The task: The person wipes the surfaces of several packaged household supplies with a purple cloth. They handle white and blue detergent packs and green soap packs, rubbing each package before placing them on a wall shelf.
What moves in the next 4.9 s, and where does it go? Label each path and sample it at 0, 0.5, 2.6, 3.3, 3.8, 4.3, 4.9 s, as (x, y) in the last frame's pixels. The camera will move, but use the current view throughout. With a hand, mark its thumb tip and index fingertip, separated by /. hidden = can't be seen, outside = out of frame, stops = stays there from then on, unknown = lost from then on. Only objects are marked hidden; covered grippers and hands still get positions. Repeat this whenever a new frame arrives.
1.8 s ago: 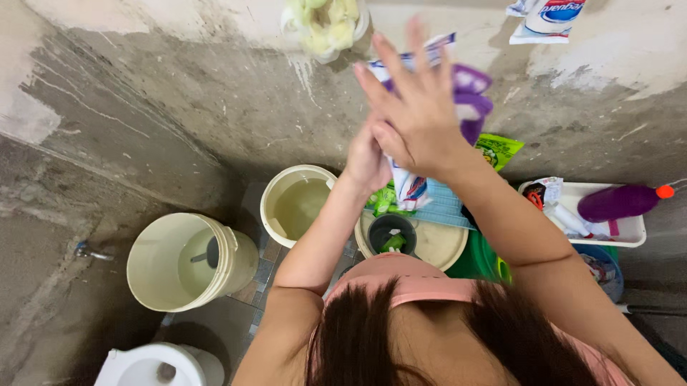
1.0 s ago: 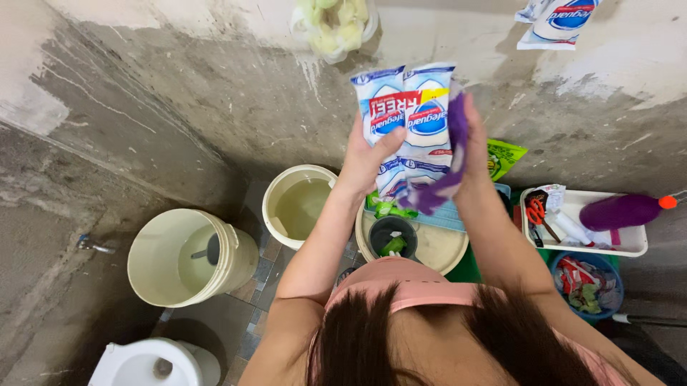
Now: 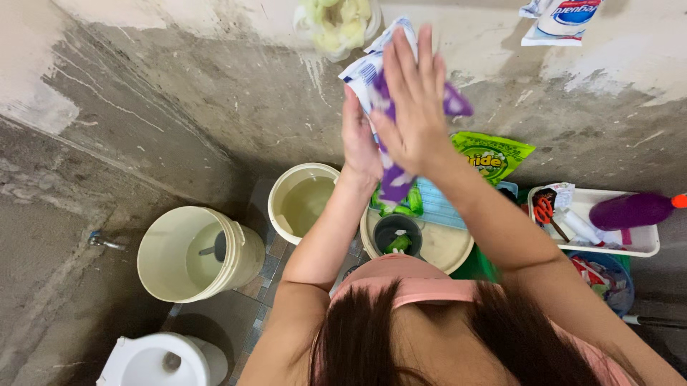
purple cloth with white spots: (413, 123) (400, 141) (478, 115) (489, 104) (468, 145) (397, 208) (440, 266)
white and blue Safeguard multipack: (374, 75) (373, 92) (450, 36) (502, 17) hidden hidden hidden
right hand: (377, 110)/(397, 45) (392, 132)/(426, 71) (511, 52)/(468, 35) (544, 34)/(506, 14) (483, 121)/(496, 87) (428, 234)/(427, 215) (461, 266)/(450, 245)

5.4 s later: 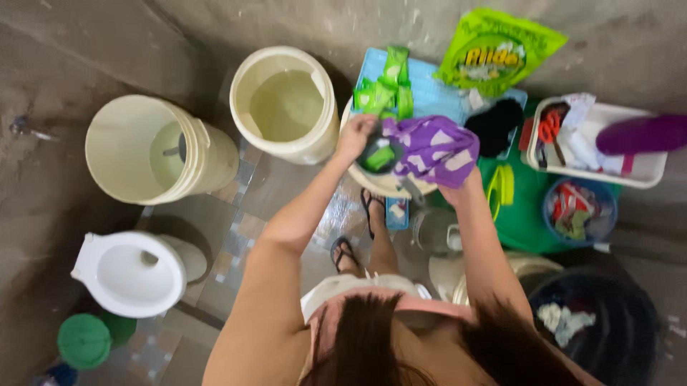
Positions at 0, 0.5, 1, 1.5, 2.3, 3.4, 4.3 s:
purple cloth with white spots: (434, 148) (436, 123) (456, 116) (407, 116) (441, 94) (367, 54) (399, 107)
green Silka soap pack strip: (375, 96) (375, 96) (384, 76) (397, 111) (399, 74) (281, 33) (334, 61)
left hand: (379, 116)/(381, 116) (367, 96)/(370, 75) (381, 84)/(369, 75) (408, 154)/(389, 90) (356, 153)/(368, 41) (272, 32)/outside (347, 101)/(315, 15)
right hand: (444, 148)/(437, 134) (445, 114)/(439, 96) (466, 108)/(459, 86) (441, 100)/(428, 87) (480, 45)/(462, 8) (348, 75)/(350, 49) (370, 75)/(371, 27)

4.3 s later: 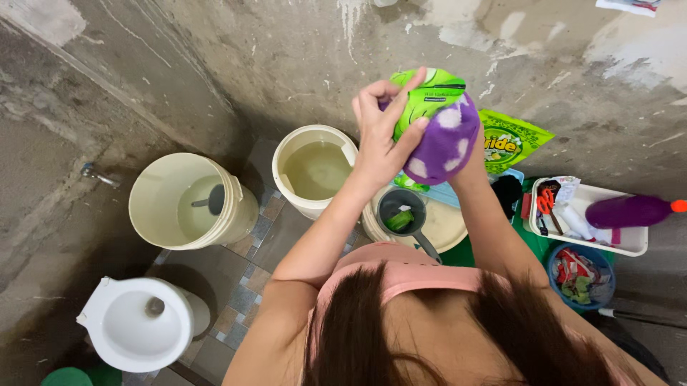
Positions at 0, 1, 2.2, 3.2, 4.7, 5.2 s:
purple cloth with white spots: (442, 139) (443, 123) (451, 98) (451, 92) (403, 142) (413, 116)
green Silka soap pack strip: (425, 99) (444, 80) (413, 144) (391, 169) (365, 61) (388, 62)
left hand: (423, 124)/(417, 77) (424, 178)/(409, 96) (417, 142)/(415, 116) (389, 121)/(426, 134) (339, 47)/(369, 13) (379, 73)/(392, 39)
right hand: (426, 118)/(427, 92) (452, 95)/(448, 87) (461, 77)/(455, 68) (446, 80)/(443, 68) (384, 179)/(395, 130) (399, 124)/(400, 79)

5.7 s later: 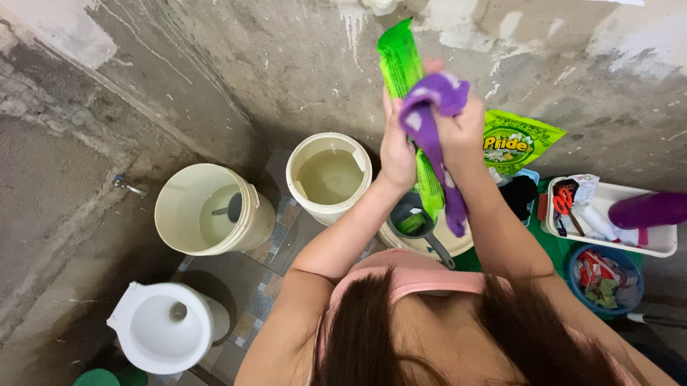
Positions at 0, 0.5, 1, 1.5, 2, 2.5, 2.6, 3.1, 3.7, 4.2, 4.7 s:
purple cloth with white spots: (434, 118) (440, 106) (386, 143) (400, 171) (423, 173) (445, 144) (443, 146) (428, 128) (433, 81) (427, 68) (456, 89)
green Silka soap pack strip: (410, 102) (430, 137) (358, 71) (366, 76) (407, 69) (434, 55) (433, 62) (399, 67) (369, 63) (411, 112) (399, 104)
left hand: (395, 100)/(413, 61) (422, 131)/(420, 88) (337, 74)/(340, 40) (401, 91)/(331, 57) (453, 71)/(380, 11) (450, 62)/(372, 12) (449, 62)/(390, 10) (405, 98)/(369, 53) (377, 114)/(345, 71) (412, 130)/(377, 83) (370, 86)/(354, 47)
right hand: (424, 97)/(425, 82) (433, 88)/(436, 77) (388, 147)/(403, 99) (399, 153)/(396, 137) (421, 154)/(420, 129) (426, 144)/(447, 97) (427, 134)/(446, 94) (425, 106)/(423, 96) (389, 110)/(405, 55) (421, 38)/(424, 19) (464, 70)/(488, 22)

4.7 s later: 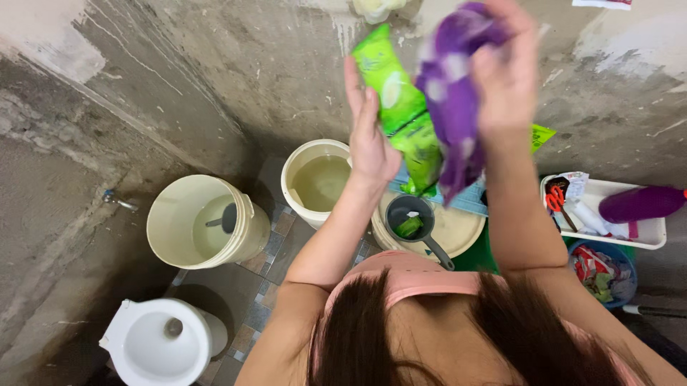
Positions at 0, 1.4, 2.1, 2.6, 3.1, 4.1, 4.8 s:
purple cloth with white spots: (455, 91) (477, 101) (459, 74) (430, 71) (488, 9) outside outside
green Silka soap pack strip: (399, 107) (455, 35) outside outside outside (447, 25) (428, 22)
left hand: (371, 90)/(354, 53) (467, 35)/(448, 9) outside outside outside (457, 28)/outside outside
right hand: (463, 72)/(485, 26) (471, 79)/(485, 49) (444, 81)/(451, 59) (420, 75)/(417, 55) (456, 38)/outside outside outside

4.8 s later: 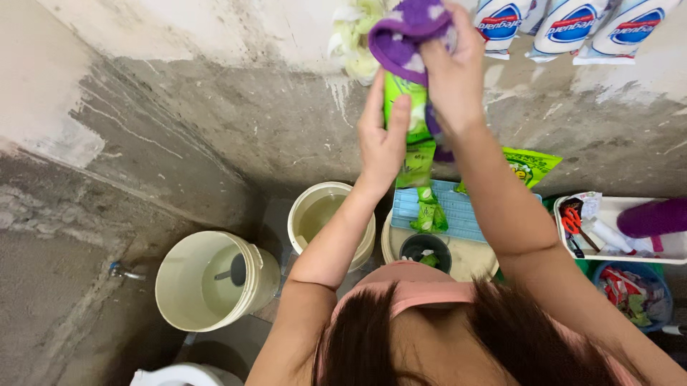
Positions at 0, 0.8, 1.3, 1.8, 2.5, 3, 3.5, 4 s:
purple cloth with white spots: (410, 41) (400, 89) (378, 100) (395, 150) (403, 105) (375, 151) (377, 166) (392, 182)
green Silka soap pack strip: (410, 120) (401, 133) (382, 134) (361, 105) (370, 130) (351, 98) (350, 106) (341, 111)
left hand: (405, 101)/(384, 66) (374, 111)/(387, 78) (338, 91)/(374, 73) (336, 80)/(355, 63) (353, 125)/(333, 84) (332, 104)/(374, 73) (336, 109)/(364, 75) (344, 118)/(331, 74)
right hand: (419, 37)/(420, 11) (393, 96)/(406, 35) (390, 118)/(385, 61) (401, 141)/(391, 98) (400, 109)/(399, 94) (366, 192)/(356, 170) (379, 192)/(357, 151) (380, 173)/(382, 138)

